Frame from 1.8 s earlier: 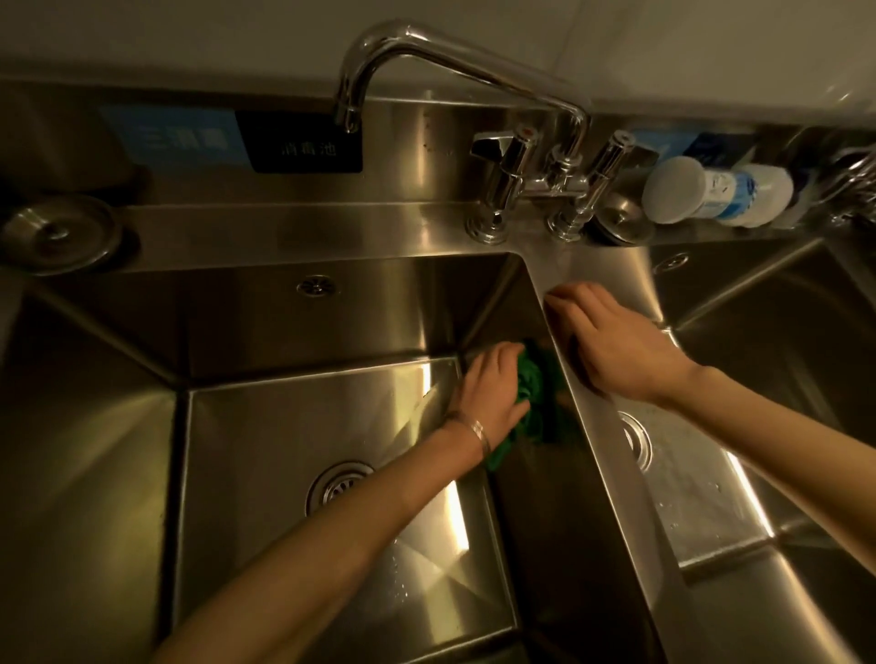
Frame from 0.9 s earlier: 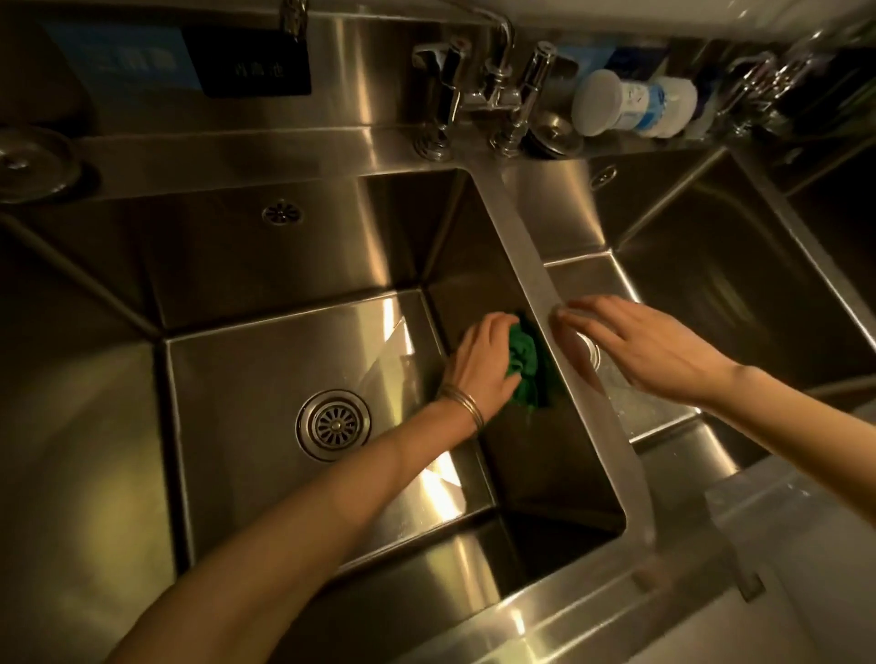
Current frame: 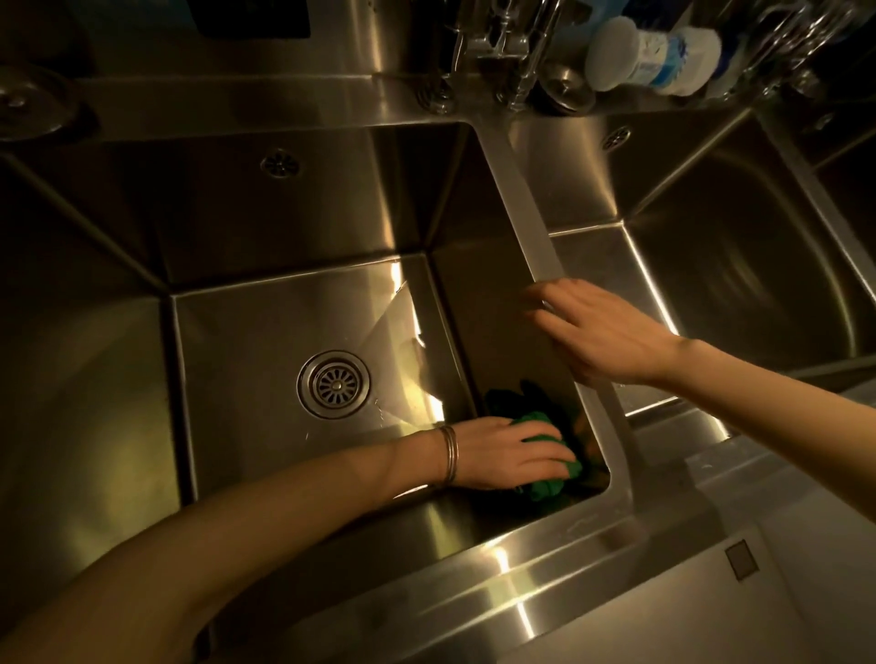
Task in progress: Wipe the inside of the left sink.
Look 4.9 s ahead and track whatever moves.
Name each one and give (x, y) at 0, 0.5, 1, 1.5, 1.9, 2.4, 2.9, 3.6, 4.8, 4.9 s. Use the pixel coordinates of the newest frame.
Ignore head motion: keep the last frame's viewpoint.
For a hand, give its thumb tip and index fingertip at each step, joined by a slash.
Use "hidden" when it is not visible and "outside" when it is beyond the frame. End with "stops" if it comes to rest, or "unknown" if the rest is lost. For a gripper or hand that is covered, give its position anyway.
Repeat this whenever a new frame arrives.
green cloth: (545, 457) (468, 420) (448, 400) (461, 320) (426, 332) (421, 345) (402, 286) (423, 370) (337, 460) (368, 452)
left hand: (538, 455)/(563, 457) (467, 462)/(490, 458) (447, 409)/(465, 366) (451, 334)/(462, 293) (452, 359)/(461, 323) (447, 388)/(453, 344) (412, 304)/(422, 269) (418, 399)/(440, 372) (304, 496)/(348, 504) (347, 483)/(395, 491)
right hand: (551, 333)/(526, 307) (494, 287)/(498, 274) (499, 284)/(479, 273) (485, 243)/(465, 229) (482, 243)/(453, 229) (471, 233)/(450, 220) (473, 231)/(446, 227) (478, 247)/(461, 229) (490, 381)/(461, 362) (491, 383)/(462, 362)

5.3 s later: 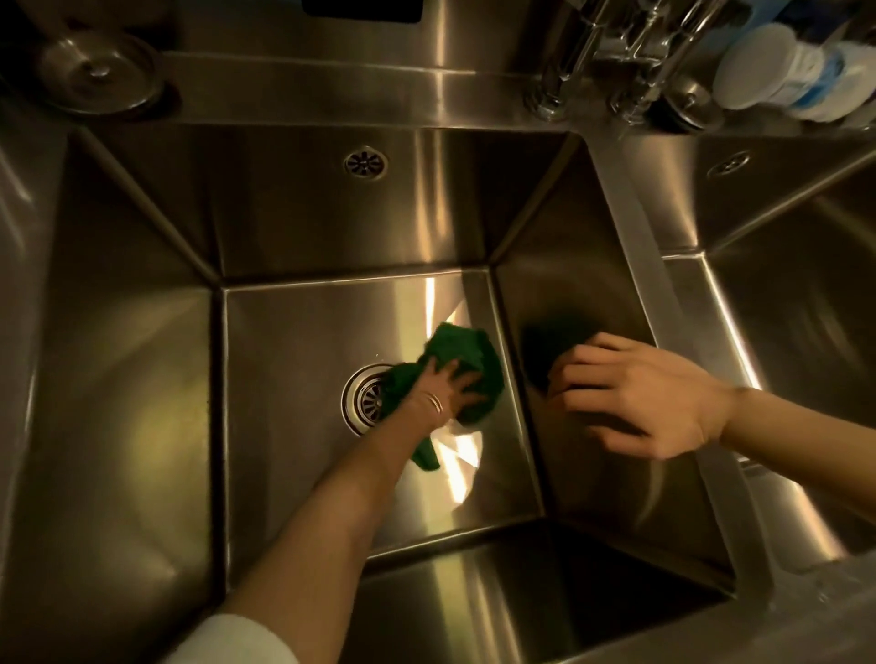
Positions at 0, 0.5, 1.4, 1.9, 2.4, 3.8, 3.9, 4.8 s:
green cloth: (449, 379) (328, 379) (458, 469) (463, 373) (467, 381) (783, 588) (778, 587) outside
left hand: (452, 410)/(483, 392) (346, 413)/(365, 379) (444, 521)/(480, 509) (476, 418)/(503, 383) (449, 417)/(491, 389) (785, 640)/(829, 584) (785, 643)/(828, 584) outside/(840, 565)
right hand: (586, 434)/(550, 406) (590, 437)/(559, 407) (586, 441)/(557, 408) (587, 425)/(555, 403) (591, 429)/(559, 404) outside outside outside

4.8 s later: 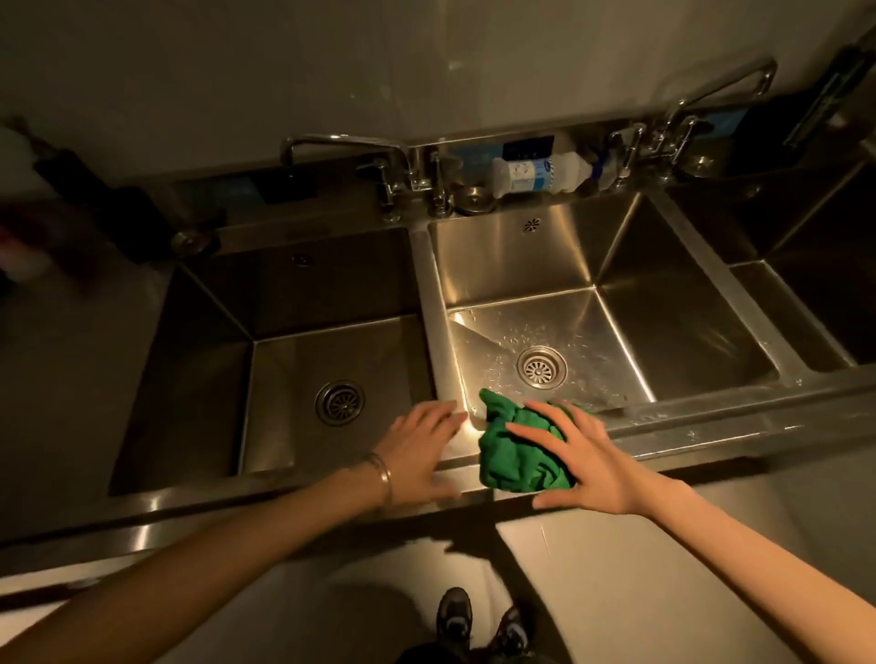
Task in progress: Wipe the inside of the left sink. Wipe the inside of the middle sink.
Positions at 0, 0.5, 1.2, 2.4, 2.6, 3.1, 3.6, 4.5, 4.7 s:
green cloth: (524, 448) (480, 447) (652, 424) (769, 366) (750, 337) (705, 268) (701, 262) (653, 214) (649, 218)
left hand: (463, 484)/(467, 405) (393, 498)/(407, 438) (562, 456)/(565, 403) (751, 437)/(721, 372) (776, 454)/(717, 401) (804, 425)/(750, 380) (789, 347)/(727, 325) (569, 184)/(570, 151) (563, 184)/(563, 149)
right hand: (528, 497)/(509, 423) (457, 476)/(469, 457) (640, 442)/(642, 424) (767, 392)/(768, 361) (751, 367)/(749, 336) (703, 281)/(695, 258) (703, 276)/(690, 257) (658, 229)/(640, 207) (650, 226)/(632, 206)

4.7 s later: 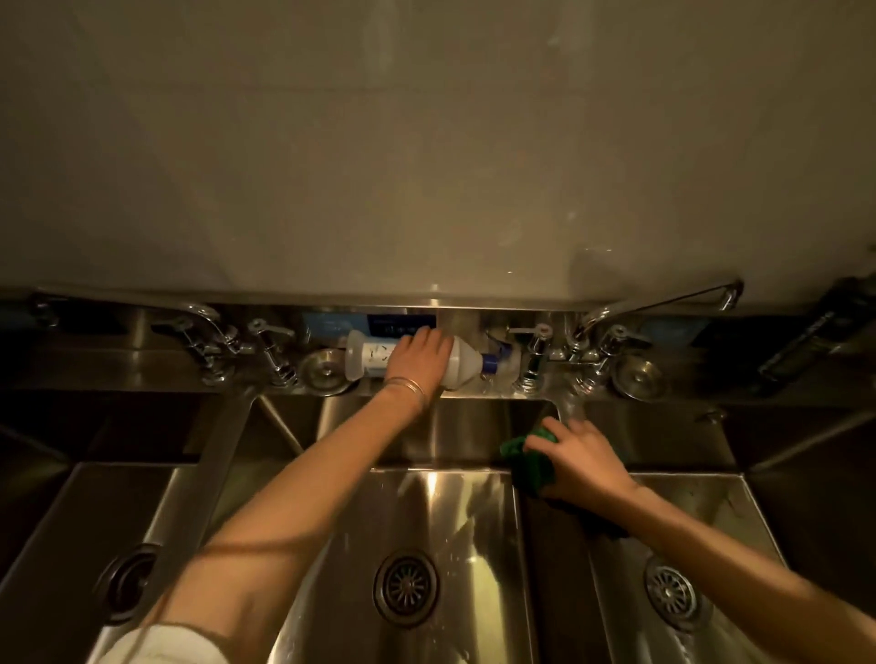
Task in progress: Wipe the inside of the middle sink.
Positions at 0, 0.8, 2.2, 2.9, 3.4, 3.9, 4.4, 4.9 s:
green cloth: (535, 465) (516, 437) (446, 375) (469, 406) (507, 515) (511, 510) (513, 513) (455, 560)
white spray bottle with blue label: (424, 357) (370, 421) (323, 520) (336, 457) (433, 329) (461, 322) (475, 315) (477, 320)
left hand: (436, 380)/(448, 332) (393, 441)/(387, 375) (355, 539)/(338, 465) (358, 476)/(338, 417) (449, 355)/(415, 302) (482, 351)/(440, 305) (503, 339)/(454, 300) (311, 518)/(323, 481)
right hand: (530, 481)/(520, 436) (522, 483)/(518, 435) (434, 379)/(440, 348) (469, 424)/(464, 382) (508, 528)/(491, 488) (507, 535)/(494, 489) (508, 534)/(496, 488) (450, 586)/(432, 529)

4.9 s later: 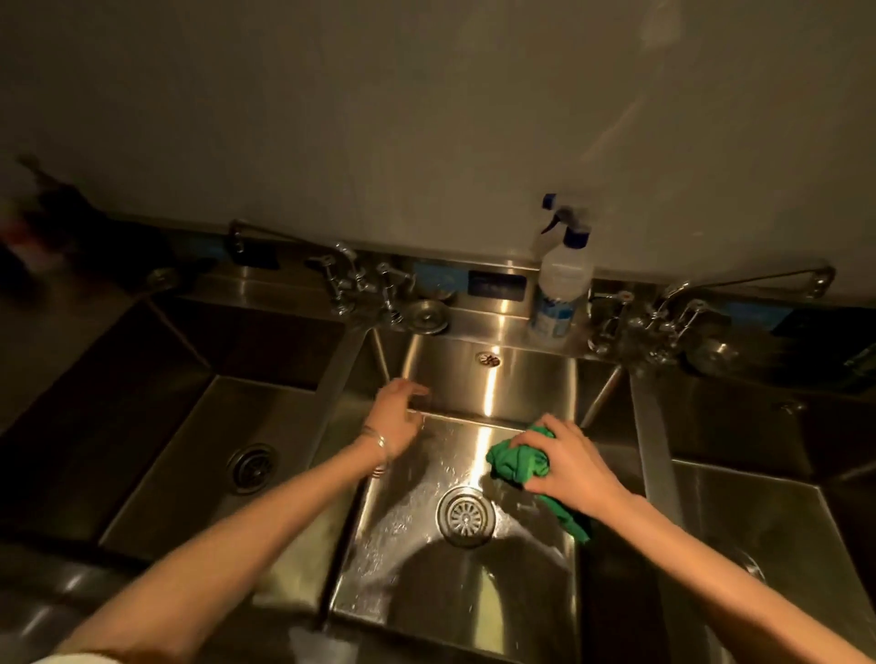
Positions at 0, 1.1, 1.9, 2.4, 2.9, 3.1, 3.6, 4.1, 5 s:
green cloth: (527, 465) (297, 531) (408, 447) (396, 440) (355, 450) (339, 514) (363, 432) (401, 405) (416, 433)
left hand: (412, 418)/(422, 394) (289, 434)/(311, 425) (353, 393)/(355, 393) (353, 389)/(368, 382) (353, 383)/(379, 362) (354, 385)/(377, 370) (356, 383)/(380, 365) (357, 383)/(364, 378) (358, 383)/(358, 384)
right hand: (521, 483)/(509, 440) (299, 491)/(302, 489) (394, 432)/(413, 426) (384, 438)/(396, 424) (350, 441)/(362, 427) (339, 497)/(349, 486) (363, 418)/(372, 405) (395, 417)/(392, 392) (390, 431)/(403, 415)

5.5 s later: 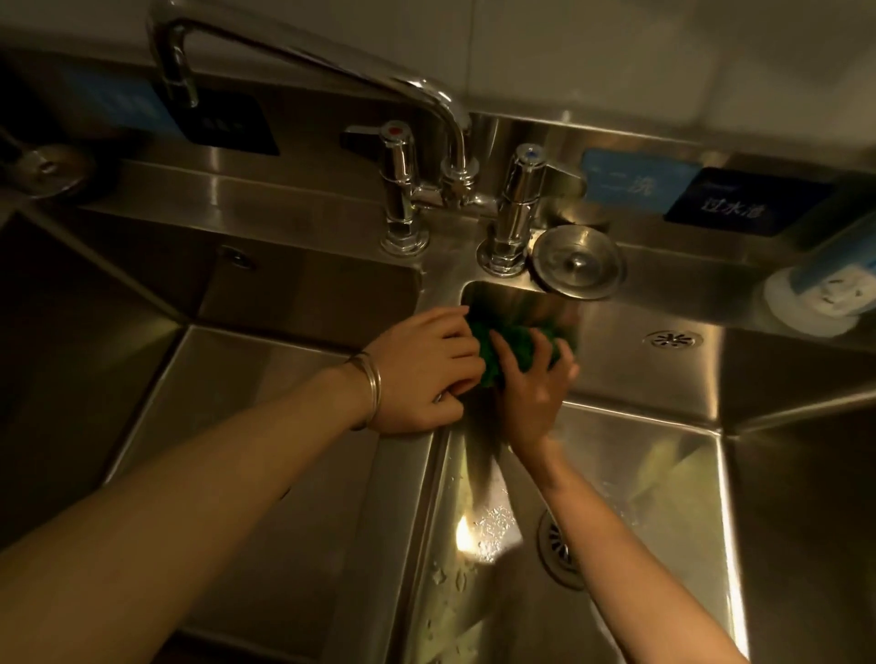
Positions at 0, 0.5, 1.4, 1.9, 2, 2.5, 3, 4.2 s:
green cloth: (517, 353) (492, 499) (487, 569) (488, 596) (457, 634) outside outside outside
left hand: (464, 394)/(454, 388) (463, 408)/(453, 400) (453, 498)/(449, 489) (437, 653)/(429, 609) (435, 645)/(427, 606) (439, 630)/(426, 604) (434, 648)/(417, 621) outside
right hand: (508, 353)/(509, 324) (495, 527)/(484, 491) (493, 603)/(472, 565) (472, 627)/(459, 572) outside/(426, 592) outside outside outside

